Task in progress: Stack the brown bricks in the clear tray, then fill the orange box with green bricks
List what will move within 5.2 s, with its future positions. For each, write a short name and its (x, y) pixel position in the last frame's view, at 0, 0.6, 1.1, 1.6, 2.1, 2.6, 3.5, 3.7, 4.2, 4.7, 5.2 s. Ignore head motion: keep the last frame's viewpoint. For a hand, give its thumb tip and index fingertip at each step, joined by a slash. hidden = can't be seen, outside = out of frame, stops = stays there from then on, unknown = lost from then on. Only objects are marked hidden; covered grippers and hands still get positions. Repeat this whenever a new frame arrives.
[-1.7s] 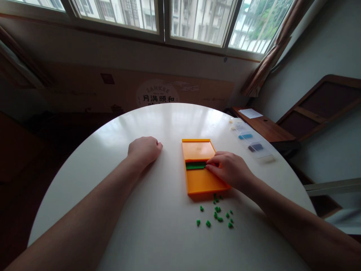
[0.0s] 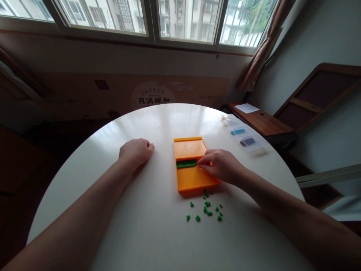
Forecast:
right hand: (202, 165)/(198, 167) (202, 166)/(198, 167) (208, 165)/(203, 167) (225, 195)/(222, 206) (229, 197)/(219, 203) (231, 206)/(224, 213) (224, 208)/(220, 215) (223, 209)/(221, 216) (217, 205)/(216, 213) (218, 203)/(219, 211) (219, 201)/(218, 209)

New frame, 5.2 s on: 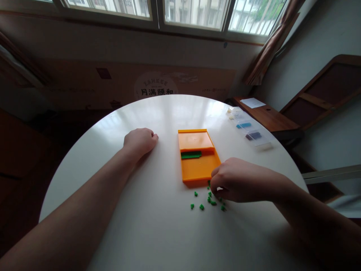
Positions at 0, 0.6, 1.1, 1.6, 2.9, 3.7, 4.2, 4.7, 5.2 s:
small green brick: (213, 194) (210, 169) (202, 157) (201, 157) (200, 157) (199, 156) hidden hidden hidden
right hand: (223, 191)/(222, 199) (216, 171)/(213, 175) (206, 158)/(203, 159) (205, 158)/(203, 160) (202, 157)/(203, 158) (213, 176)/(211, 182) (220, 200)/(224, 209) (220, 208)/(222, 219) (221, 202)/(219, 209)

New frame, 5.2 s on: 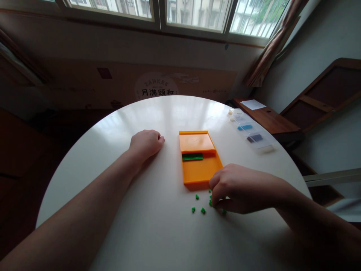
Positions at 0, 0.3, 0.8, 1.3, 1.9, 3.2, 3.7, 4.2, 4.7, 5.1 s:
small green brick: (214, 207) (214, 207) (214, 207) (214, 207) (212, 221) (211, 163) (217, 182) (219, 173) (209, 156) (208, 156)
right hand: (223, 205)/(221, 212) (221, 212)/(222, 220) (218, 214)/(221, 220) (220, 217)/(215, 221) (219, 211)/(215, 226) (214, 164)/(212, 165) (223, 184)/(221, 187) (227, 174)/(224, 177) (212, 157)/(211, 159) (211, 158)/(210, 159)

